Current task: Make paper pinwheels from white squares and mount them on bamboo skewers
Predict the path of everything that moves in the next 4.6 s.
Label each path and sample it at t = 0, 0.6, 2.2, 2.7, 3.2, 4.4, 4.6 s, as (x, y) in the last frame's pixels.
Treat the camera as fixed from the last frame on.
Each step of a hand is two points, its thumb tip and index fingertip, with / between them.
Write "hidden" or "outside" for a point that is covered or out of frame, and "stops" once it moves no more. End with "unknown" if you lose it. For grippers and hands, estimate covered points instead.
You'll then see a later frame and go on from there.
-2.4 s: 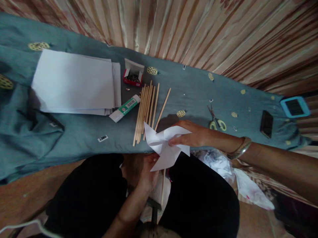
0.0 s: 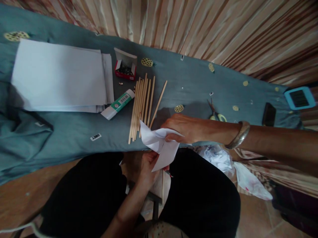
white paper pinwheel: (163, 139) (162, 140) (202, 119) (197, 115) (200, 109) (216, 92) (217, 89)
bamboo skewer: (163, 177) (164, 175) (180, 156) (179, 148) (181, 139) (186, 118) (187, 116)
left hand: (169, 151)/(166, 162) (171, 159)/(168, 164) (188, 137)/(191, 150) (186, 132)/(186, 145) (193, 125)/(189, 137) (195, 120)/(186, 120) (195, 117)/(186, 117)
right hand: (166, 139)/(163, 136) (168, 139)/(163, 133) (213, 117)/(199, 112) (206, 112)/(195, 109) (210, 105)/(195, 103) (234, 89)/(214, 89) (235, 91)/(218, 92)

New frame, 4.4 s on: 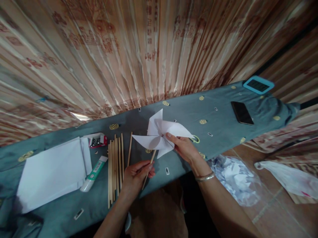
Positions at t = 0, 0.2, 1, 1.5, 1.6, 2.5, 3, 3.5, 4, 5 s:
white paper pinwheel: (162, 135) (160, 134) (159, 135) (154, 131) (155, 131) (149, 127) (157, 129) (153, 130) stops
bamboo skewer: (151, 164) (149, 162) (147, 149) (144, 147) (145, 148) (142, 151) (147, 156) stops
left hand: (155, 164)/(154, 163) (153, 163)/(152, 161) (144, 158)/(146, 155) (143, 158)/(144, 154) (144, 158)/(145, 153) (144, 158)/(144, 153) (149, 161)/(149, 157) stops
right hand: (166, 134)/(161, 132) (165, 137)/(162, 135) (155, 151)/(152, 145) (174, 129)/(173, 128) (173, 130)/(172, 123) (165, 144)/(163, 149) (160, 140)/(157, 128) (160, 140)/(158, 133) (153, 158)/(148, 149) (165, 143)/(163, 135)

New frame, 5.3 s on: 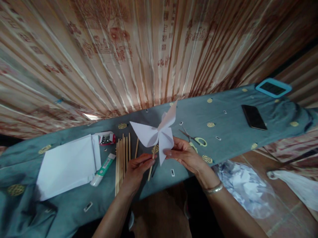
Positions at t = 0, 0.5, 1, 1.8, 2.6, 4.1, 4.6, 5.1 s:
white paper pinwheel: (160, 131) (161, 130) (162, 130) (163, 131) (142, 123) (215, 103) stops
bamboo skewer: (153, 157) (154, 160) (154, 159) (155, 159) (146, 153) (220, 119) (222, 119) (225, 118)
left hand: (155, 160)/(155, 157) (155, 163)/(156, 157) (156, 162)/(155, 157) (157, 161)/(157, 156) (149, 155)/(149, 151) (157, 165)/(157, 156) (161, 173)/(161, 163) (166, 178)/(165, 167)
right hand: (164, 154)/(161, 144) (179, 135)/(178, 127) (177, 138)/(175, 129) (160, 156)/(159, 150) (147, 171)/(149, 170) (220, 124)/(222, 124) unknown

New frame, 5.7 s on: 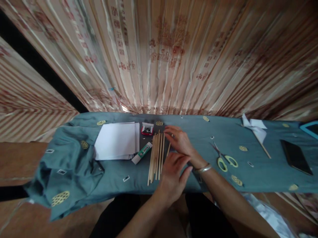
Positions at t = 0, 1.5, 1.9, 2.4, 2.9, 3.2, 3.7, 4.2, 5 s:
white paper square: (118, 139) (111, 139) (146, 121) (202, 140) (194, 166) (194, 164) (190, 160) (196, 158) (192, 160)
left hand: (192, 167)/(193, 159) (178, 177)/(175, 154) (195, 191)/(188, 161) (186, 170)/(175, 146) (183, 178)/(188, 169) (183, 173)/(186, 171) (176, 166)/(178, 155) (183, 168)/(187, 160) (180, 170)/(181, 161)
right hand: (166, 134)/(162, 134) (125, 144)/(125, 140) (167, 133)/(166, 136) (222, 158)/(217, 154) (205, 189)/(198, 188) (208, 178)/(203, 169) (199, 162)/(196, 154) (209, 163)/(206, 157) (202, 157)/(201, 151)

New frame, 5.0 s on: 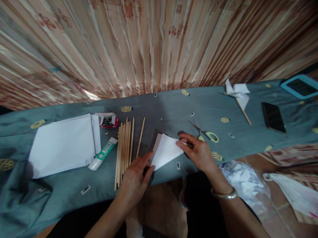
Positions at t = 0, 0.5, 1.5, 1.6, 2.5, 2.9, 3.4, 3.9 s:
left hand: (152, 165)/(154, 153) (160, 170)/(166, 158) unknown
right hand: (178, 143)/(179, 136) (177, 141)/(176, 134) (175, 141)/(175, 133) (175, 142)/(175, 133) (171, 154)/(179, 135) (193, 141)/(200, 127) (173, 154)/(179, 135) (192, 144)/(196, 130)

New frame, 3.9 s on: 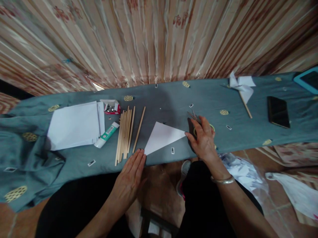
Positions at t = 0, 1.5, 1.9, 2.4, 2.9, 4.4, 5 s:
white paper square: (162, 136) (160, 135) (165, 141) (162, 132) (166, 147) (167, 145) (167, 139)
left hand: (143, 173)/(148, 156) (156, 151)/(148, 124) (156, 148)/(157, 129) (147, 130)/(152, 124) (157, 144)/(158, 141) (159, 161)/(162, 154) (156, 155)/(165, 145)
right hand: (187, 132)/(192, 120) (176, 128)/(171, 128) (169, 134)/(170, 119) (176, 127)/(174, 126) (190, 127)/(192, 124) (183, 154)/(176, 152) (179, 141)/(175, 138)

